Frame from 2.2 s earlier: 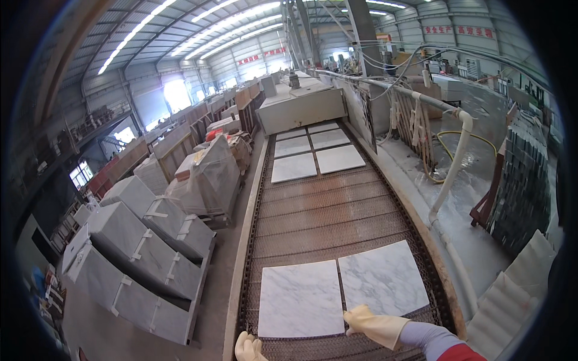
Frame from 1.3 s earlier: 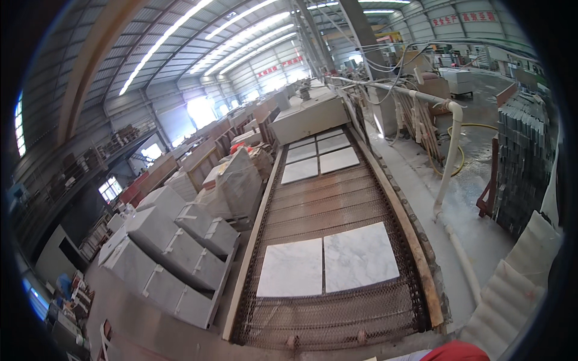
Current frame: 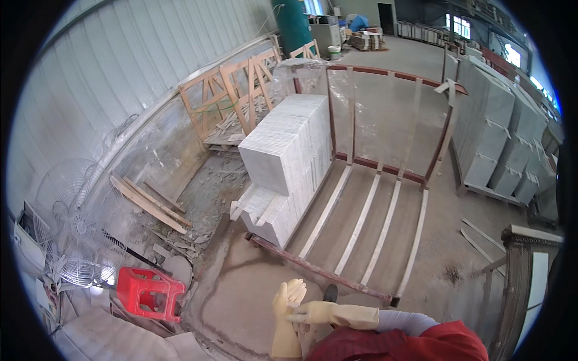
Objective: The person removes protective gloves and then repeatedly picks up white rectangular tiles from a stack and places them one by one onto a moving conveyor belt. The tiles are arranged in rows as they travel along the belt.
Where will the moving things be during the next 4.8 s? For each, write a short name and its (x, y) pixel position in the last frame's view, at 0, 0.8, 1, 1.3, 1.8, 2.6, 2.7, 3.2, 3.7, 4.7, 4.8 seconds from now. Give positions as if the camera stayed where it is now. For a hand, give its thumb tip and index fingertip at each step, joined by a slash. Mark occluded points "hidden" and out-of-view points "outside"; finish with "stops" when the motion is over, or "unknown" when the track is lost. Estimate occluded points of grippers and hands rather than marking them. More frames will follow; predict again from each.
white marble tile: (265, 171) (265, 171) (265, 171) (266, 170) (265, 170) (257, 186) (254, 188) (280, 221) (336, 266) (478, 342) (486, 345)
white marble tile: hidden hidden hidden hidden (262, 162) (259, 179) (258, 182) (283, 214) (342, 263) (491, 338) (499, 340)
left hand: (282, 284)/(296, 281) (241, 200)/(249, 203) (241, 164)/(241, 169) (249, 146)/(249, 153) (243, 148)/(245, 155) (237, 164)/(239, 166) (235, 167)/(236, 169) (258, 190)/(260, 191) (342, 239)/(343, 248) (511, 284)/(506, 290) (519, 286)/(512, 296)
right hand: (288, 318)/(296, 325) (305, 230)/(299, 238) (316, 228)/(310, 234) (290, 209)/(290, 215) (281, 176)/(292, 172) (275, 193)/(288, 184) (276, 197)/(283, 191) (303, 234)/(301, 230) (358, 320)/(359, 316) outside outside

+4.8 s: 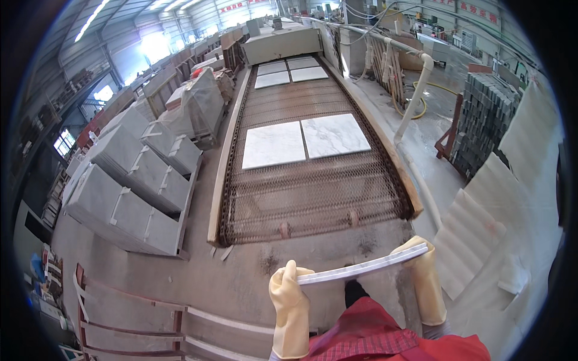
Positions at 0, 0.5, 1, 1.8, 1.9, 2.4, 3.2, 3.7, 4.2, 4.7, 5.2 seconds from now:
white marble tile: (363, 269) (361, 207) (356, 224) (352, 208) (350, 207) (351, 204) (354, 200) (335, 197) (272, 208) (272, 214) (269, 213)
white marble tile: (363, 265) (358, 198) hidden hidden hidden hidden (356, 209) (352, 204) (347, 198) stops
left hand: (288, 263)/(302, 272) (307, 182)/(319, 197) (313, 201)/(314, 212) (326, 243)/(323, 265) (324, 243)/(321, 265) (325, 239)/(324, 262) (334, 230)/(333, 250) (304, 218)/(315, 216) (226, 248)/(231, 238) (240, 242)/(249, 247) (237, 249)/(250, 257)
right hand: (401, 252)/(398, 255) (392, 195)/(388, 188) (385, 192)/(379, 188) (396, 221)/(406, 228) (392, 224)/(401, 232) (395, 222)/(404, 229) (402, 208)/(409, 220) (383, 221)/(381, 234) (302, 221)/(303, 232) (311, 242)/(315, 246) (321, 254)/(321, 254)

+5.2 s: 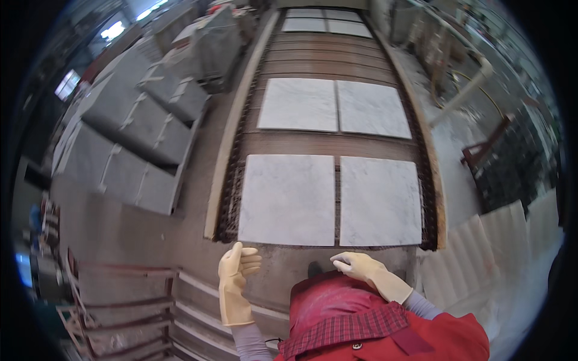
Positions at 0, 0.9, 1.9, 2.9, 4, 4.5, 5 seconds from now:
left hand: (241, 244)/(255, 254) (303, 358)/(315, 356) outside outside outside outside outside
right hand: (337, 264)/(335, 259) (319, 331)/(317, 321) outside outside outside outside outside

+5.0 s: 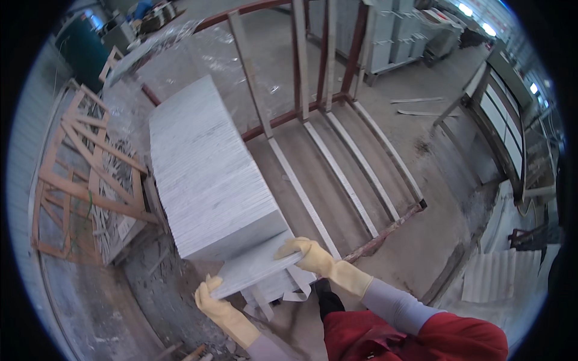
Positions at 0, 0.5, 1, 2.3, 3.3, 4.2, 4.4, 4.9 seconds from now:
white marble tile: (257, 276) (358, 288) (453, 266) (489, 150) (443, 69) (443, 51) (442, 45) (444, 41)
white marble tile: (256, 267) (361, 284) (460, 261) (494, 144) (446, 64) (445, 48) (445, 42) (447, 38)
left hand: (210, 288)/(212, 282) (309, 284)/(317, 284) (440, 239)/(440, 246) (481, 123)/(480, 129) (426, 43)/(429, 47) (430, 32)/(432, 35) (431, 28)/(432, 30) (435, 25)/(435, 27)
right hand: (291, 259)/(280, 254) (393, 283)/(389, 274) (471, 266)/(471, 267) (500, 155)/(501, 152) (458, 80)/(458, 77) (456, 61)/(456, 59) (455, 55)/(455, 53) (455, 49)/(455, 47)

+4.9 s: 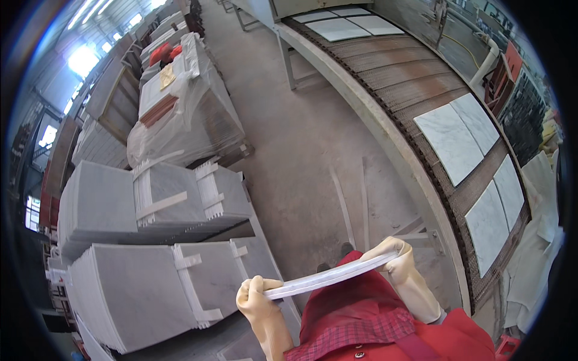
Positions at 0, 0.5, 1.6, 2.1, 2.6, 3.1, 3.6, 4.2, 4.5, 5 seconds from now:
white marble tile: (331, 278) (360, 181) (376, 37) (386, 52) (388, 68) (389, 84) (376, 64) stops
white marble tile: (331, 273) (357, 183) (379, 29) hidden hidden hidden hidden hidden hidden hidden
left hand: (258, 282)/(267, 284) (288, 178)/(295, 182) (359, 16)/(360, 21) (363, 34)/(356, 28) (365, 61)/(355, 48) (367, 63)/(367, 54) (353, 50)/(355, 44) stops
right hand: (379, 267)/(370, 259) (395, 195)/(392, 183) (404, 52)/(410, 49) (427, 62)/(435, 56) (429, 74)/(427, 72) (433, 104)/(438, 103) (413, 78)/(418, 81) (383, 86)/(395, 95) (385, 84)/(396, 95) (387, 85)/(390, 98)

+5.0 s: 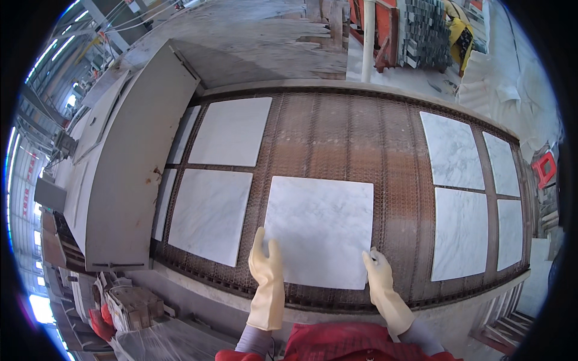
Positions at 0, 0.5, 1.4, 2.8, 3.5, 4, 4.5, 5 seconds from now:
white marble tile: (461, 233) (461, 233) (461, 233) (452, 231) (423, 235) (431, 231) stops
white marble tile: (452, 152) (452, 152) (452, 152) (452, 152) (452, 152) (438, 152) (437, 149) (407, 146)
white marble tile: (319, 232) (317, 228) (329, 137) stops
left hand: (272, 242)/(260, 232) (253, 234)/(251, 226) (277, 138)/(281, 137) (439, 277)/(441, 261) (389, 273)/(383, 266) (425, 231)/(421, 229) (426, 178)/(420, 163) (396, 176)/(384, 165)
right hand: (364, 255)/(371, 252) (364, 254)/(363, 259) (368, 152)/(372, 159) (471, 218)/(477, 215) (442, 232)/(444, 223) (464, 157)/(471, 152) (463, 146)/(463, 146) (437, 140)/(437, 142)

